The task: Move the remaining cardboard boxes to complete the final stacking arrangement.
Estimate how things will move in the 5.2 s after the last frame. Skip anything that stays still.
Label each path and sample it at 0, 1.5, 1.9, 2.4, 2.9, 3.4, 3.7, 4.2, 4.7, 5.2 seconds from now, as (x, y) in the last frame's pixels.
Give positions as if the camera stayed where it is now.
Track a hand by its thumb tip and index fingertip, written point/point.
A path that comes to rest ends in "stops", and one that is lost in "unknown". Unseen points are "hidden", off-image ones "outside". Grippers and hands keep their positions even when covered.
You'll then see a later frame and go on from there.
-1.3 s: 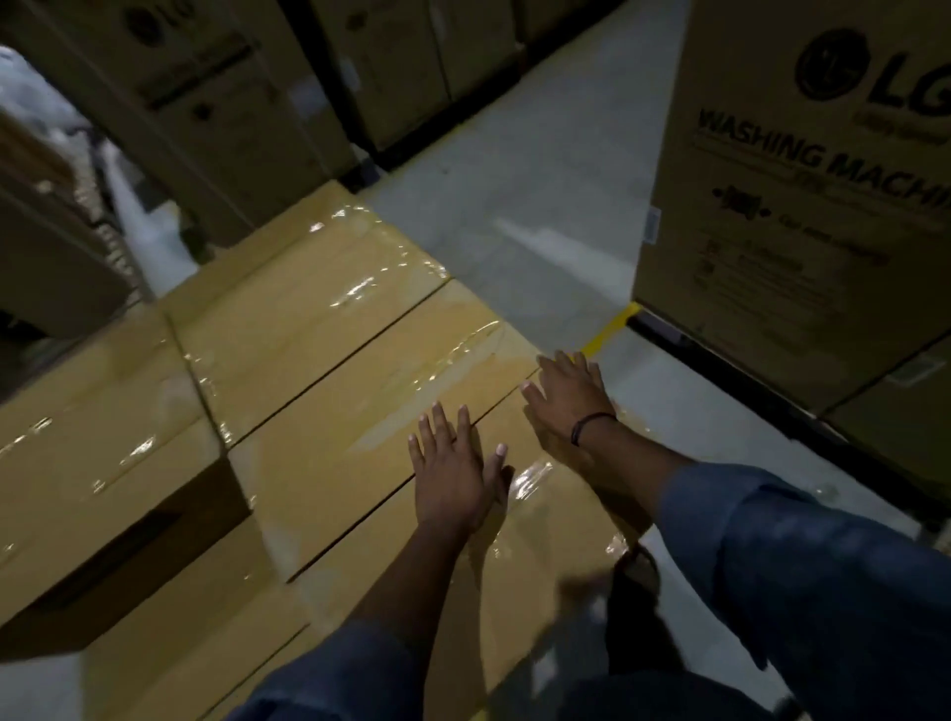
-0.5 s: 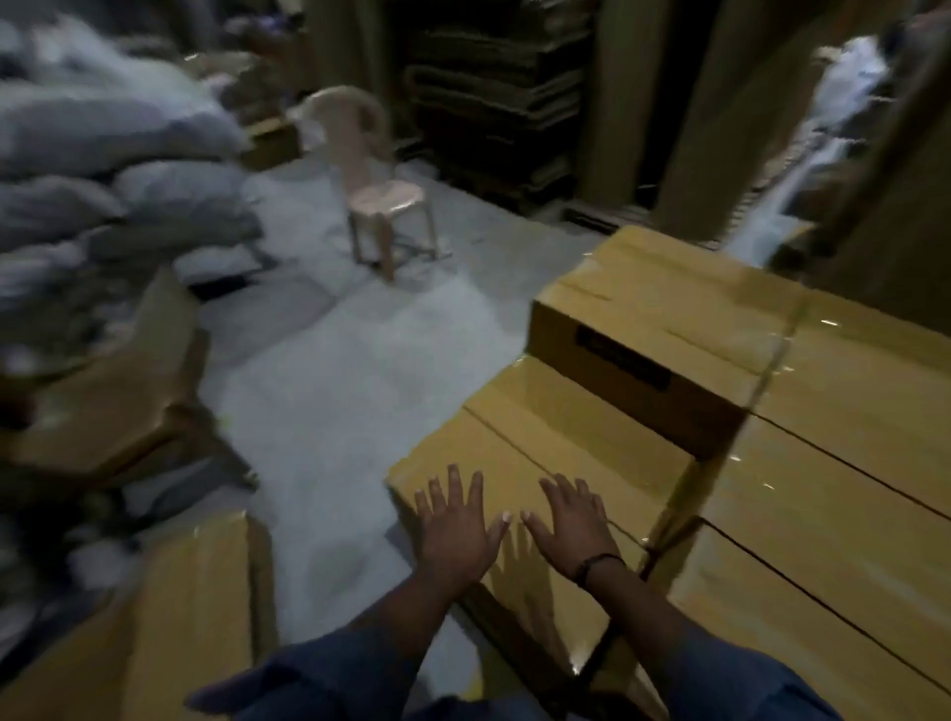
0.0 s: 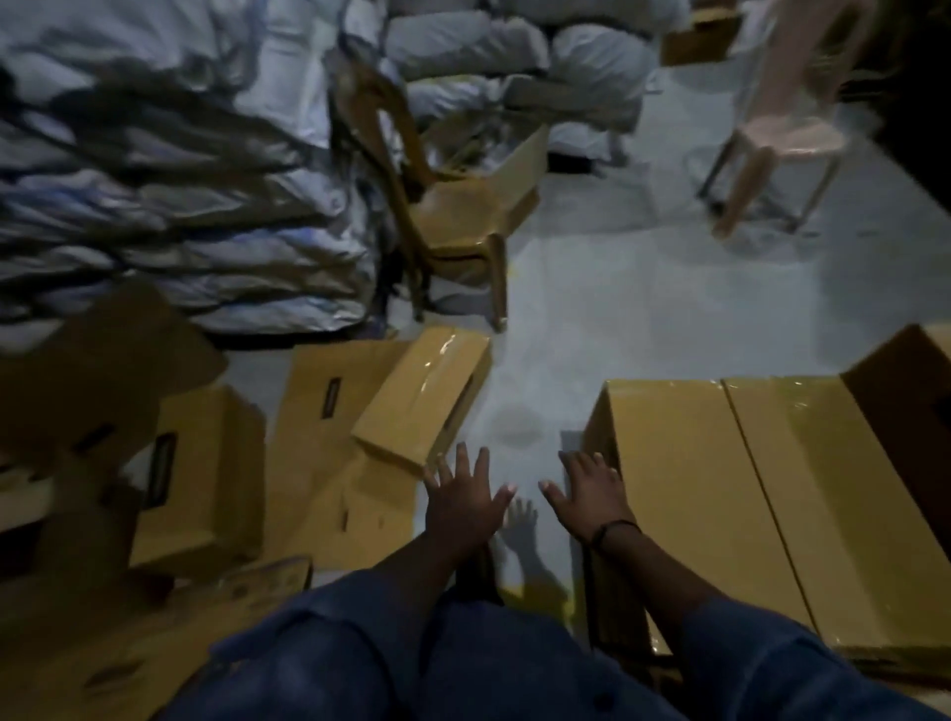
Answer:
Crompton cardboard box with pale tape seam: (201, 479) (201, 479) (201, 479) (201, 479) (190, 470) (241, 459) (266, 460) (296, 455) (282, 458) (369, 373)
left hand: (512, 482)/(481, 447) (329, 399)/(309, 399) (303, 393)/(276, 405) (273, 424)/(259, 439) (196, 547)/(178, 549) (184, 514)/(169, 522) (209, 505)/(205, 514) (260, 481)/(233, 481) (245, 450)/(210, 454) (346, 368)/(297, 350)
right hand: (540, 477)/(563, 452) (367, 380)/(382, 365) (328, 365)/(337, 353) (293, 403)/(306, 397) (209, 528)/(192, 517) (268, 491)/(283, 481) (254, 469)/(278, 446) (288, 480)/(305, 452) (262, 441)/(288, 416) (356, 357)/(389, 329)

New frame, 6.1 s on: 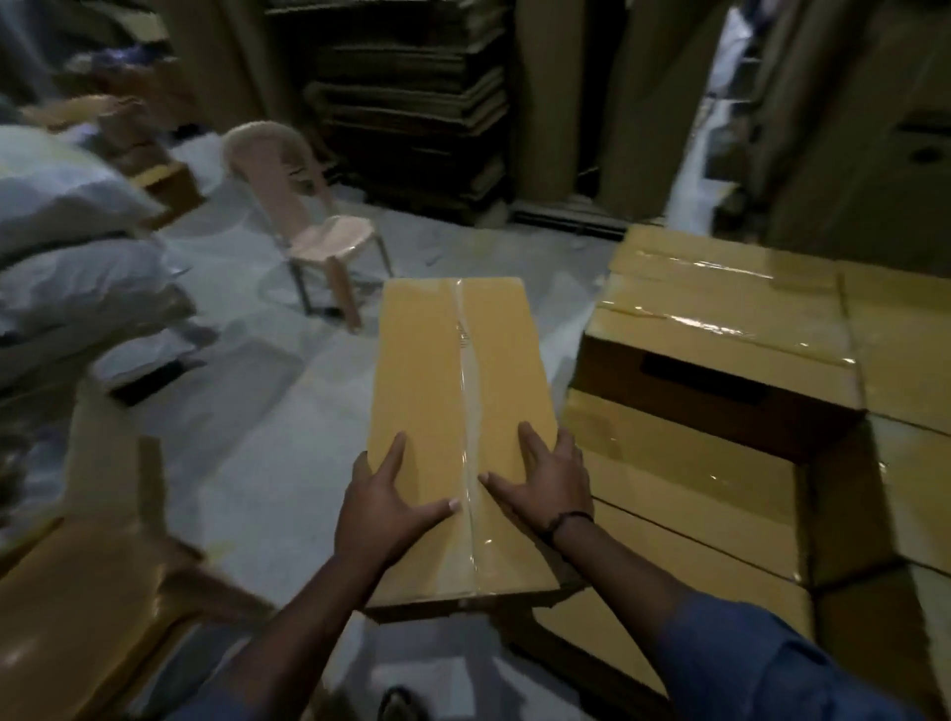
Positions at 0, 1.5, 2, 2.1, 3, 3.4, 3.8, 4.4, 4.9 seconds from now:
Crompton cardboard box with pale tape seam: (464, 439) (646, 389) (618, 422) (619, 423) (671, 435) (675, 432) (669, 427) (673, 436) (684, 445)
left hand: (467, 499)/(397, 426) (562, 364)/(623, 327) (549, 369)/(620, 351) (552, 372)/(621, 356) (592, 374)/(648, 378) (577, 363)/(644, 375) (557, 346)/(620, 363) (561, 343)/(619, 356) (570, 343)/(625, 356)
right hand: (482, 471)/(526, 420) (593, 391)/(648, 434) (572, 402)/(602, 455) (575, 402)/(604, 456) (609, 406)/(647, 433) (600, 395)/(640, 419) (552, 363)/(605, 392) stops

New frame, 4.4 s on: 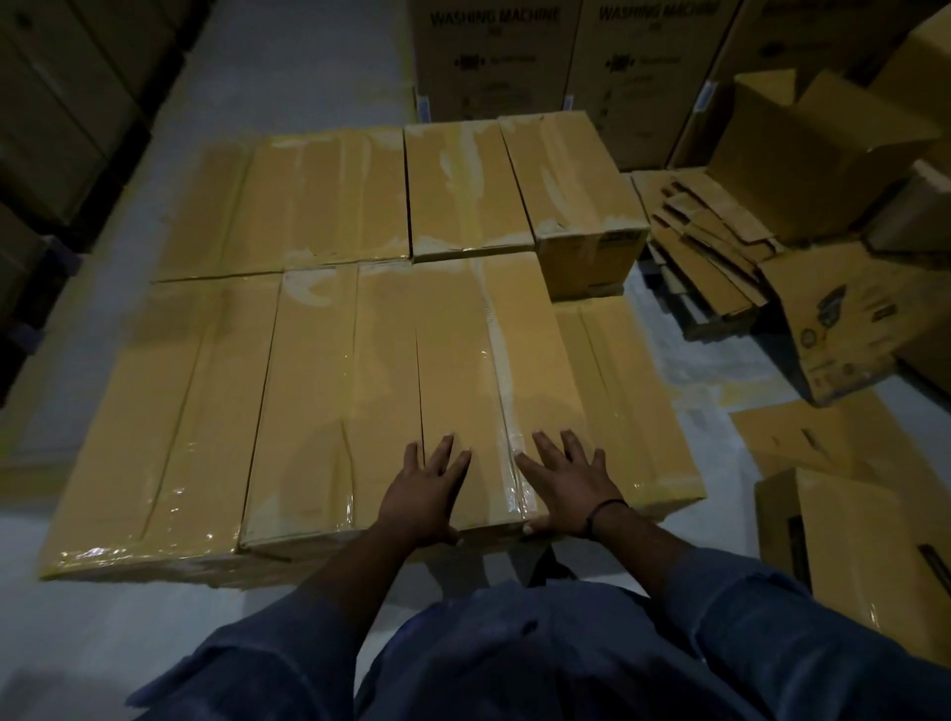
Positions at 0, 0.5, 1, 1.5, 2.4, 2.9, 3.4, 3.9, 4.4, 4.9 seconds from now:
left hand: (459, 542)/(465, 445) (450, 532)/(463, 437) (436, 528)/(463, 439) (438, 515)/(463, 439) (464, 521)/(461, 439) (484, 509)/(464, 440) (656, 494)/(632, 442) (854, 561)/(823, 517) (922, 570)/(886, 536) (912, 594)/(869, 570)
right hand: (528, 530)/(520, 451) (527, 518)/(519, 443) (526, 518)/(520, 443) (525, 517)/(518, 443) (523, 495)/(528, 440) (540, 474)/(566, 429) (677, 492)/(697, 449) (884, 589)/(914, 566) outside outside

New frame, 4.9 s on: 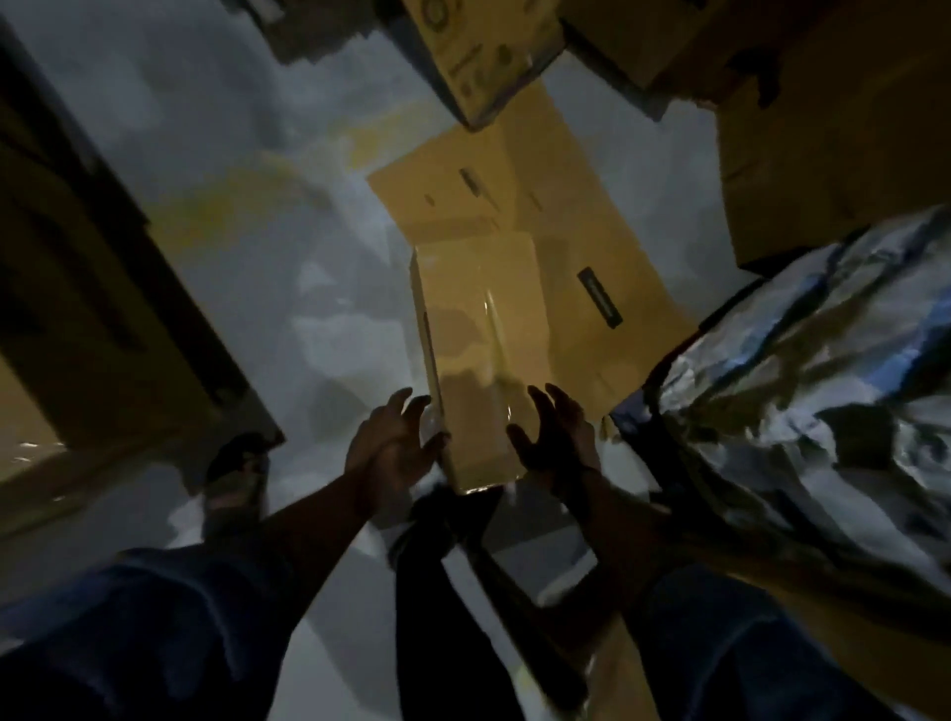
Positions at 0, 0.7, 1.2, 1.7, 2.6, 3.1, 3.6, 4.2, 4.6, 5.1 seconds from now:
cardboard box with glossy yellowish tape seam: (484, 357) (494, 355) (476, 379) outside outside outside outside outside outside outside
left hand: (448, 434)/(426, 402) (500, 377)/(472, 343) (455, 385)/(437, 317) outside outside outside outside outside outside outside
right hand: (511, 424)/(534, 385) (505, 367)/(531, 327) (494, 375)/(503, 357) outside/(34, 116) outside outside outside outside outside outside

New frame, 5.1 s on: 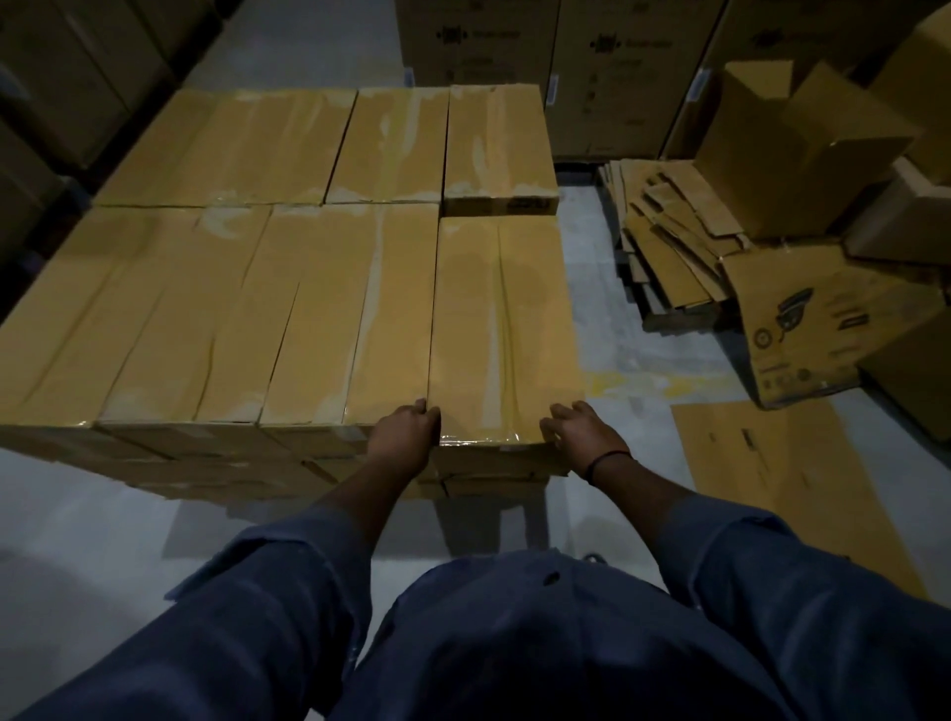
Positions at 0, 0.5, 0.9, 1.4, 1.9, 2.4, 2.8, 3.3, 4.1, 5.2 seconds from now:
cardboard box with glossy yellowish tape seam: (502, 327) (502, 317) (501, 312) (501, 308) (501, 306) (503, 308) (504, 309) (497, 322) stops
left hand: (423, 446)/(431, 428) (427, 424)/(432, 417) (428, 414)/(429, 415) (427, 413)/(430, 413) (427, 409)/(427, 414) (421, 413)/(427, 412) (455, 397)/(430, 407) (519, 339)/(501, 350) (537, 212)/(518, 224) (461, 183)/(442, 184)
right hand: (565, 436)/(552, 436) (564, 422)/(551, 423) (563, 413)/(551, 415) (565, 409)/(553, 412) (565, 404)/(554, 412) (569, 406)/(556, 416) (554, 407)/(549, 409) (587, 363)/(584, 351) (626, 223)/(619, 215) (541, 190)/(541, 186)

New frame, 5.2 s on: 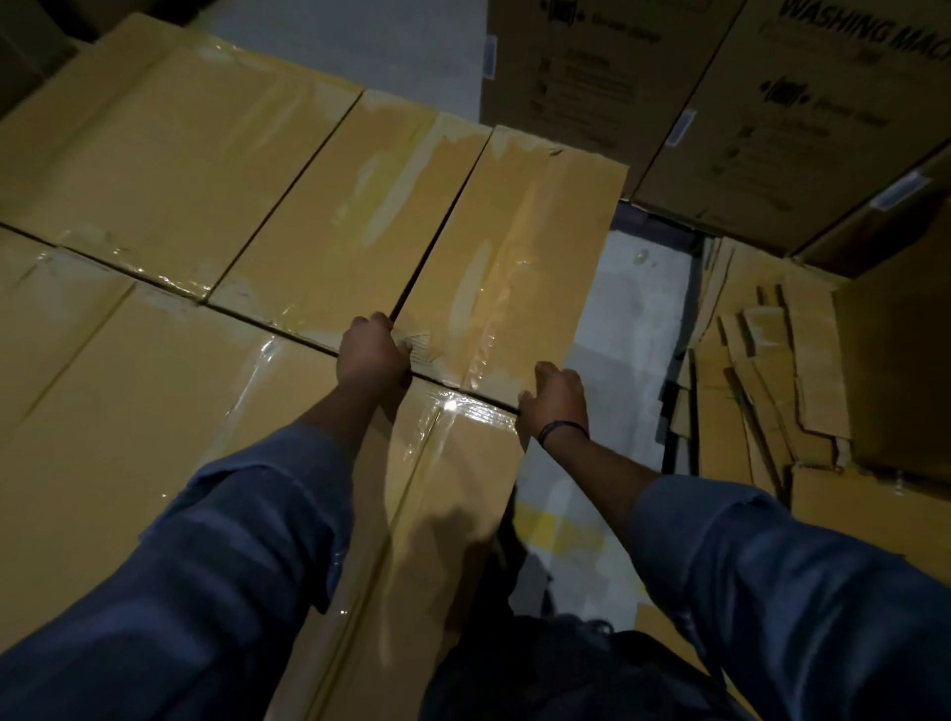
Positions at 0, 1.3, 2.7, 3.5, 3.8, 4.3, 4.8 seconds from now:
cardboard box with glossy yellowish tape seam: (398, 543) (385, 561) (364, 597) (357, 605) (359, 602) (355, 608) (352, 613)
left hand: (409, 344)/(385, 328) (352, 521)/(331, 481) outside outside outside outside outside
right hand: (526, 396)/(535, 380) (482, 529)/(499, 474) outside outside outside outside outside

